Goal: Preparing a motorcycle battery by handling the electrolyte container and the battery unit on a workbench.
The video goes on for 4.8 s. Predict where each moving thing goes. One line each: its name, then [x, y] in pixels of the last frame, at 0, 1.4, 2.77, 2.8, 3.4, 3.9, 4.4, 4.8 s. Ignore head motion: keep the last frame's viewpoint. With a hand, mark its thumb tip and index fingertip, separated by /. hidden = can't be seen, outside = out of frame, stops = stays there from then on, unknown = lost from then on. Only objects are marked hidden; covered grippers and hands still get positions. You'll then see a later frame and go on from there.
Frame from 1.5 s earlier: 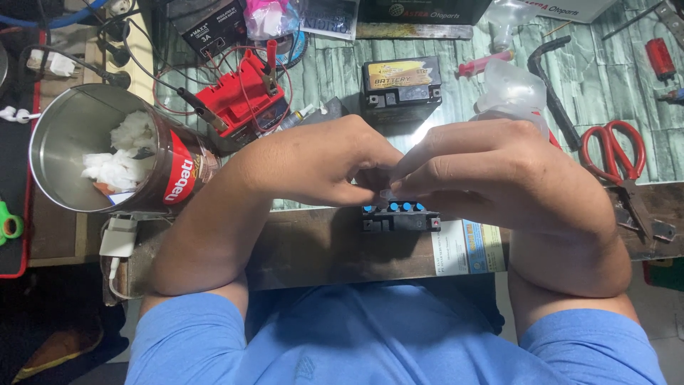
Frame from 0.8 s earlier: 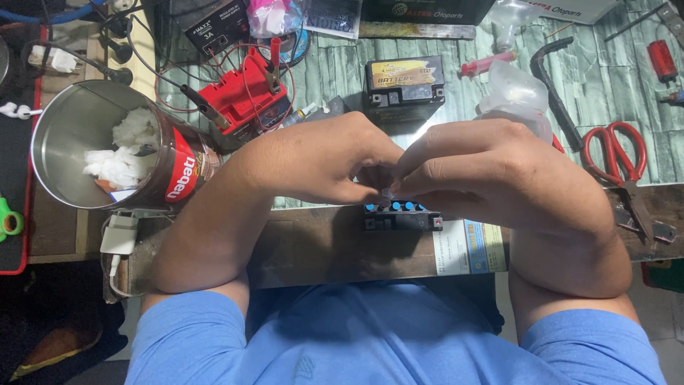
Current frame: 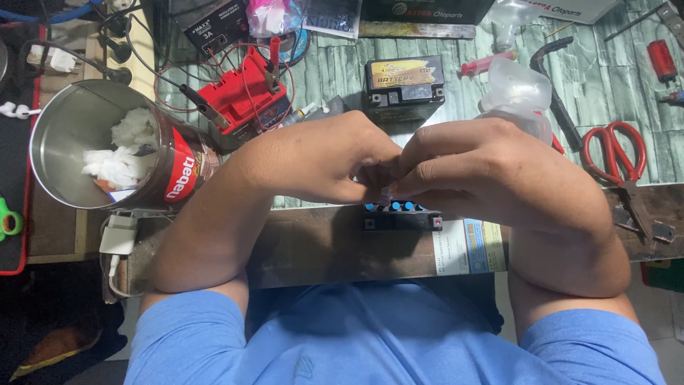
small clear plastic syringe: [386, 195] [516, 139] [485, 102] [485, 102] [487, 104] [489, 105] stops
left hand: [378, 194]/[389, 199] [504, 134]/[511, 127] [489, 125]/[486, 107] [489, 125]/[485, 108] [488, 129]/[484, 112] [490, 130]/[491, 108] stops
right hand: [410, 197]/[388, 193] [530, 156]/[536, 143] [474, 87]/[497, 92] [474, 87]/[497, 93] [475, 95]/[501, 96] [485, 99]/[506, 95] [493, 94]/[520, 95] [488, 97]/[520, 97]

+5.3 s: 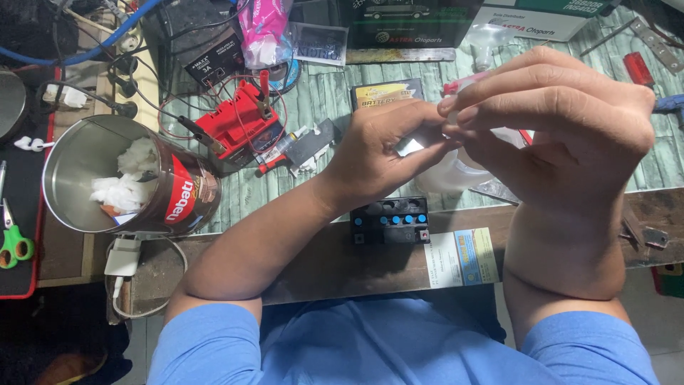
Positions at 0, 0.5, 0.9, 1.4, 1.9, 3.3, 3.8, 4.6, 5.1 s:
small clear plastic syringe: [450, 126] [418, 152] [434, 164] [417, 184] [387, 200] [381, 206] stops
left hand: [456, 146]/[456, 125] [443, 152]/[444, 144] [437, 155]/[438, 139] [409, 189]/[402, 181] [375, 215]/[372, 209] stops
right hand: [437, 125]/[462, 118] [425, 168]/[421, 162] [431, 200]/[431, 184] [421, 182]/[446, 155] [404, 195]/[401, 185] [402, 208]/[387, 197] [402, 210]/[386, 195] [403, 204]/[383, 193] [401, 207]/[386, 199]

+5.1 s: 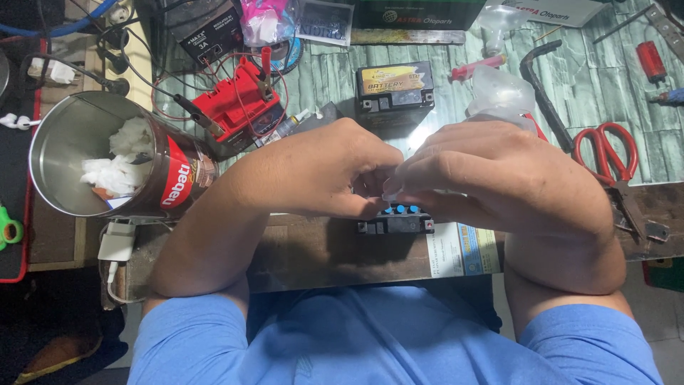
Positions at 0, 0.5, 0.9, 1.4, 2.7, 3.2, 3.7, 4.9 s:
small clear plastic syringe: [389, 196] [387, 196] [386, 194] [385, 193] [383, 195] [387, 194] [420, 165] [472, 137]
left hand: [379, 208]/[377, 200] [381, 202]/[383, 206] [376, 199]/[378, 204] [375, 199]/[382, 204] [365, 194]/[369, 198] [380, 200]/[379, 198] [425, 168]/[423, 152] [480, 152]/[486, 124]
right hand: [415, 199]/[398, 190] [413, 197]/[402, 196] [410, 198]/[400, 193] [403, 198]/[398, 193] [394, 198]/[387, 195] [410, 196]/[396, 191] [414, 181]/[431, 162] [477, 145]/[482, 138]

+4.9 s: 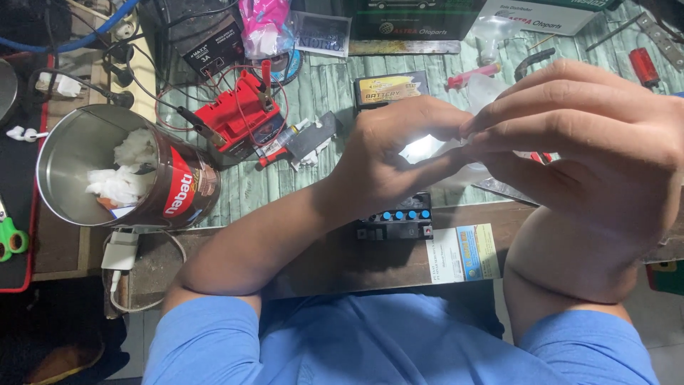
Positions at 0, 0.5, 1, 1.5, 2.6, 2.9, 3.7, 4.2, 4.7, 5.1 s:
small clear plastic syringe: [465, 141] [463, 128] [462, 125] [462, 125] [463, 123] [463, 125] [456, 135] [437, 150] [460, 174] [418, 181]
left hand: [474, 156]/[479, 129] [466, 145]/[473, 126] [465, 143]/[471, 127] [466, 142]/[470, 125] [470, 145]/[471, 126] [467, 148]/[471, 125] [465, 145]/[471, 122] [461, 148]/[467, 128] [440, 162]/[441, 159] [400, 189]/[396, 181]
right hand: [470, 149]/[474, 142] [462, 130]/[468, 127] [457, 130]/[473, 122] [451, 133]/[471, 119] [452, 123]/[477, 118] [450, 125]/[475, 123] [455, 136]/[462, 132] [446, 162]/[440, 160] [501, 202]/[503, 182] [439, 185]/[444, 170]

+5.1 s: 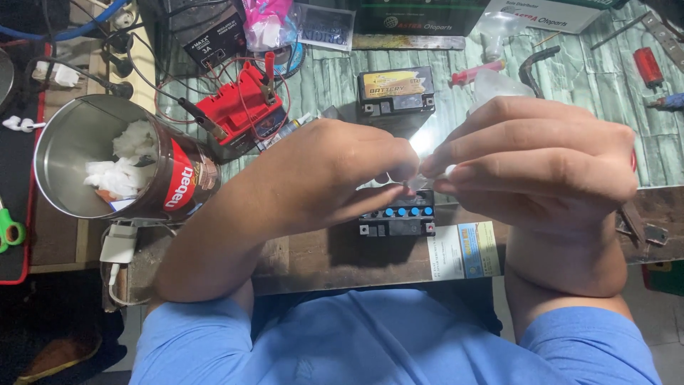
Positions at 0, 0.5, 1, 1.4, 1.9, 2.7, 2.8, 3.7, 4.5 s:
small clear plastic syringe: [424, 182] [395, 198] [392, 199] [389, 198] [390, 197] [387, 197] [387, 197] [386, 202] [451, 177]
left hand: [404, 189]/[401, 181] [382, 215]/[374, 202] [389, 209]/[388, 206] [389, 208]/[392, 210] [385, 206]/[378, 205] [386, 207]/[374, 203] [387, 208]/[374, 202] [386, 208]/[376, 208] [447, 189]/[452, 178]
right hand: [447, 187]/[453, 171] [406, 196]/[416, 184] [416, 199]/[410, 195] [411, 200]/[409, 196] [419, 194]/[411, 199] [403, 205]/[400, 196] [405, 206]/[399, 198] [401, 215]/[412, 207] [459, 180]/[465, 170]

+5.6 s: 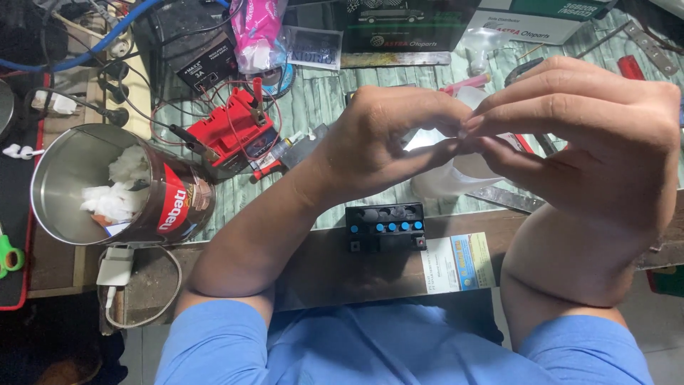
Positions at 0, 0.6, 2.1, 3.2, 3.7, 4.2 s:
left hand: [464, 149]/[476, 126] [461, 147]/[463, 134] [467, 154]/[464, 142] [469, 159]/[461, 146] [469, 159]/[456, 149] [471, 156]/[461, 145]
right hand: [456, 135]/[473, 126] [450, 124]/[474, 116] [458, 121]/[478, 117] [473, 119]/[494, 118] [469, 122]/[491, 119] [466, 115]/[490, 117]

